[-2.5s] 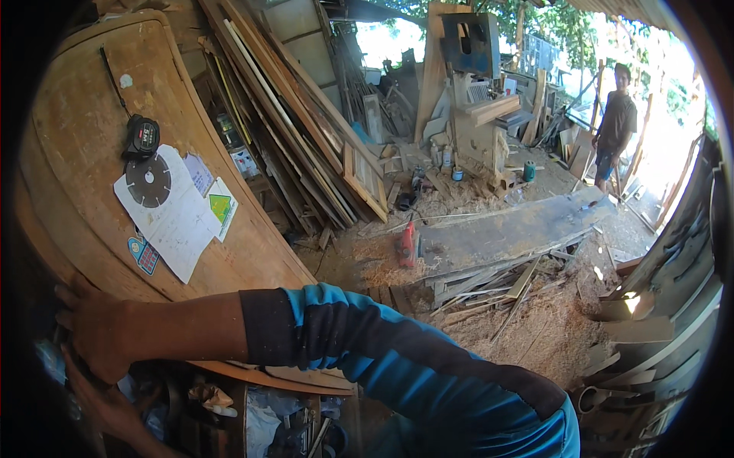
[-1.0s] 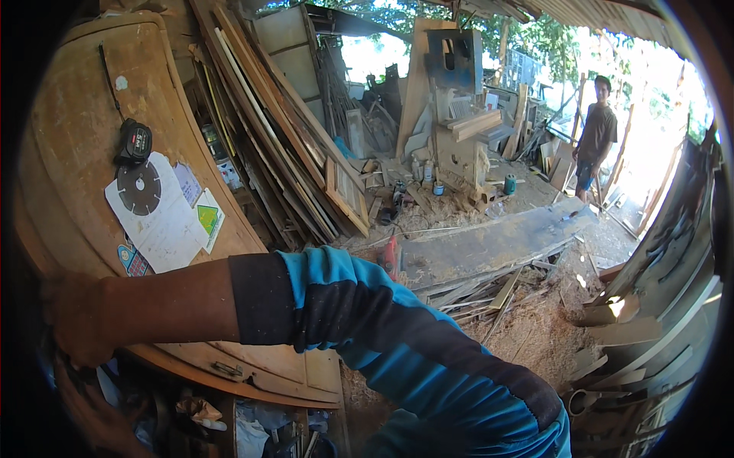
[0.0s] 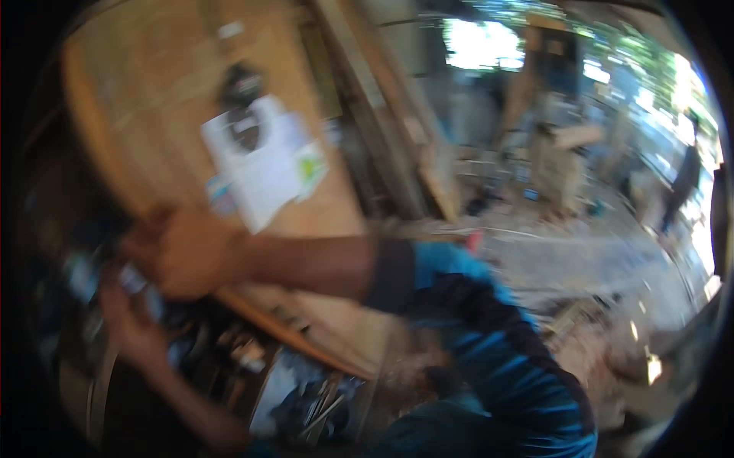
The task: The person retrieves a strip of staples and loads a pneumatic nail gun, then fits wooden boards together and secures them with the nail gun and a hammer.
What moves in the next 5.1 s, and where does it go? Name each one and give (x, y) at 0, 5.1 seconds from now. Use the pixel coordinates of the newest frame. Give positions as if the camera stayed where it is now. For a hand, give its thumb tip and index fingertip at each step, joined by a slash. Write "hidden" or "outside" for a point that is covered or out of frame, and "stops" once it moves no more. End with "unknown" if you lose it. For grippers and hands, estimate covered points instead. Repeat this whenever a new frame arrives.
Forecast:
left hand: (135, 285)/(115, 263) (416, 259)/(434, 247)
right hand: (168, 277)/(159, 252) (622, 249)/(623, 242)

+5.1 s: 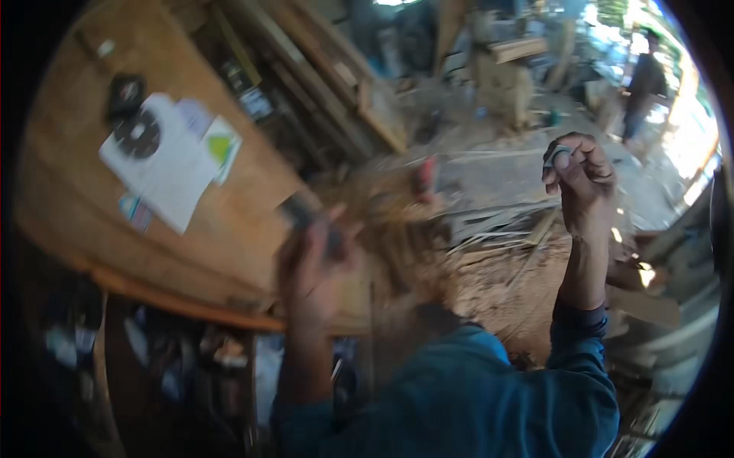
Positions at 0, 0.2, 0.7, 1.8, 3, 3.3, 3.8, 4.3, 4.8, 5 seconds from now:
dark wooden cabinet door: hidden hidden hidden hidden hidden outside outside outside outside (275, 425)
long silver staple strip: (310, 223) (301, 242) (329, 240) (373, 257) (385, 236) (384, 265) (386, 326) (405, 290) (433, 246) (454, 242)
short silver staple strip: (560, 156) (366, 250) (367, 235) hidden hidden hidden hidden hidden hidden hidden
left hand: (297, 240)/(316, 217) (295, 243)/(308, 219) (331, 241)/(341, 222) (383, 258)/(379, 251) (401, 238)/(401, 236) (392, 260)/(399, 260) outside unknown
right hand: (554, 151)/(554, 143) (374, 247)/(370, 233) (367, 246)/(360, 228) (397, 271)/(395, 242) (406, 240)/(401, 232) (406, 260)/(397, 252) (394, 321)/(383, 318) (411, 290)/(405, 282) (440, 247)/(442, 242) (458, 245)/(463, 240)

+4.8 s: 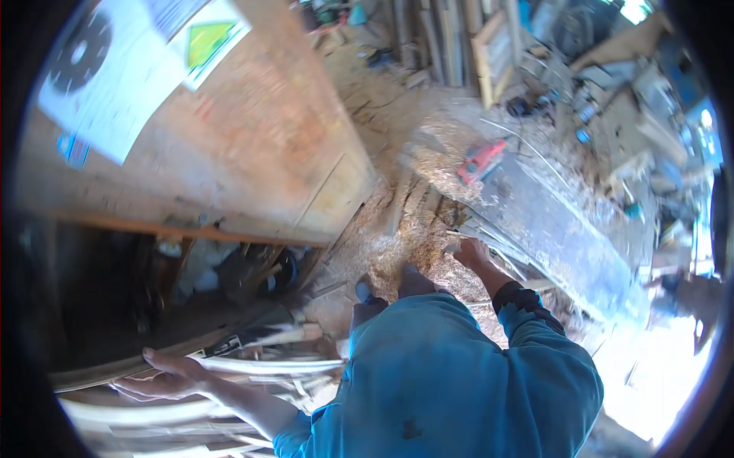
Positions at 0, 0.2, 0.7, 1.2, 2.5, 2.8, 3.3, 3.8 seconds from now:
dark wooden cabinet door: (172, 357) (189, 311) (204, 283) (207, 285) hidden hidden hidden hidden
long silver staple strip: (452, 246) (471, 261) (437, 320) (455, 317) hidden (481, 262) (563, 155) (557, 159)
left hand: (140, 348)/(112, 379) (115, 261)/(84, 283) (123, 211)/(80, 233) (318, 254)/(318, 242) (398, 154)/(396, 145) (410, 139)/(407, 137) (372, 89)/(368, 94) (420, 48)/(420, 50)
right hand: (456, 254)/(463, 250) (471, 268)/(480, 267) (433, 320)/(443, 322) (452, 317)/(457, 322) (465, 284)/(468, 296) (480, 259)/(480, 271) (560, 153)/(570, 159) (551, 155)/(552, 168)

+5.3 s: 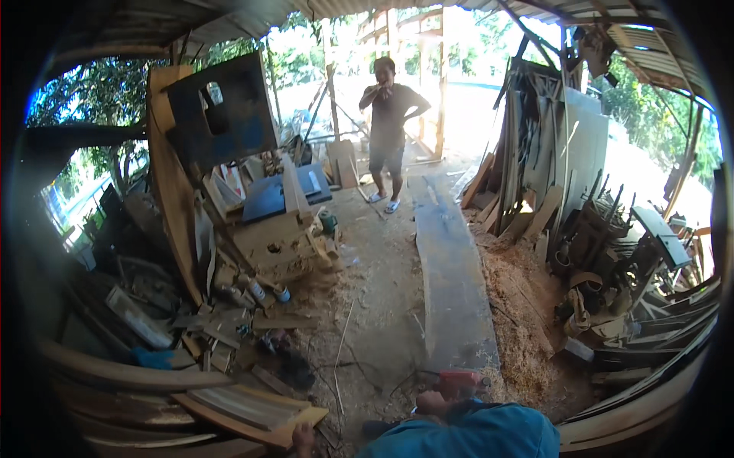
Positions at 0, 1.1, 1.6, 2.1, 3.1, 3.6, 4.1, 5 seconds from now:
left hand: (310, 424)/(305, 423) (328, 438)/(327, 438) (319, 450)/(320, 450) outside outside unknown
right hand: (419, 410)/(422, 406) (419, 421)/(421, 415) (378, 413)/(378, 407) outside unknown

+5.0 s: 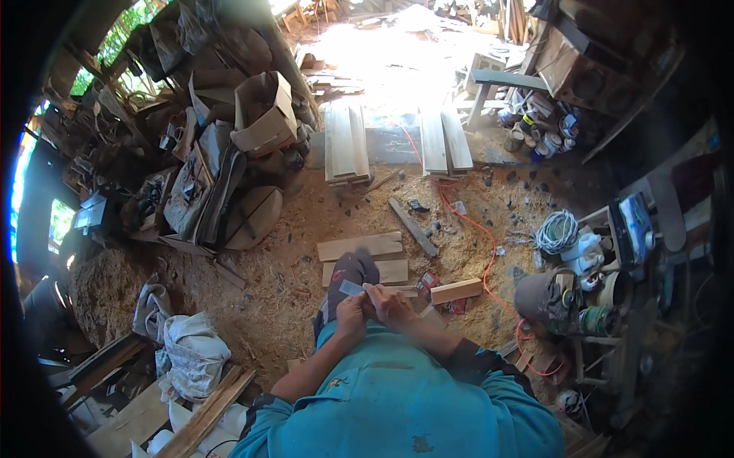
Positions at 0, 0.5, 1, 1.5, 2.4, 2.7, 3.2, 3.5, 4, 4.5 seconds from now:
long silver staple strip: (352, 290) (375, 148) (374, 63) (450, 89) (410, 34) (410, 32) (409, 30) (409, 30) (356, 14) (314, 7)
left hand: (362, 292)/(368, 295) (384, 158)/(389, 161) (376, 71)/(382, 73) (327, 114)/(321, 122) (353, 65)/(351, 70) (370, 64)/(368, 69) (367, 58)/(365, 61) (359, 21)/(358, 23) (350, 38)/(349, 40) (335, 24)/(334, 26)
right hand: (369, 301)/(367, 285) (379, 146)/(384, 138) (379, 57)/(381, 55) (443, 87)/(451, 93) (409, 34)/(414, 36) (447, 78)/(454, 81) (429, 62)/(435, 64) (410, 31)/(408, 29) (356, 14)/(358, 14) (315, 5)/(316, 6)

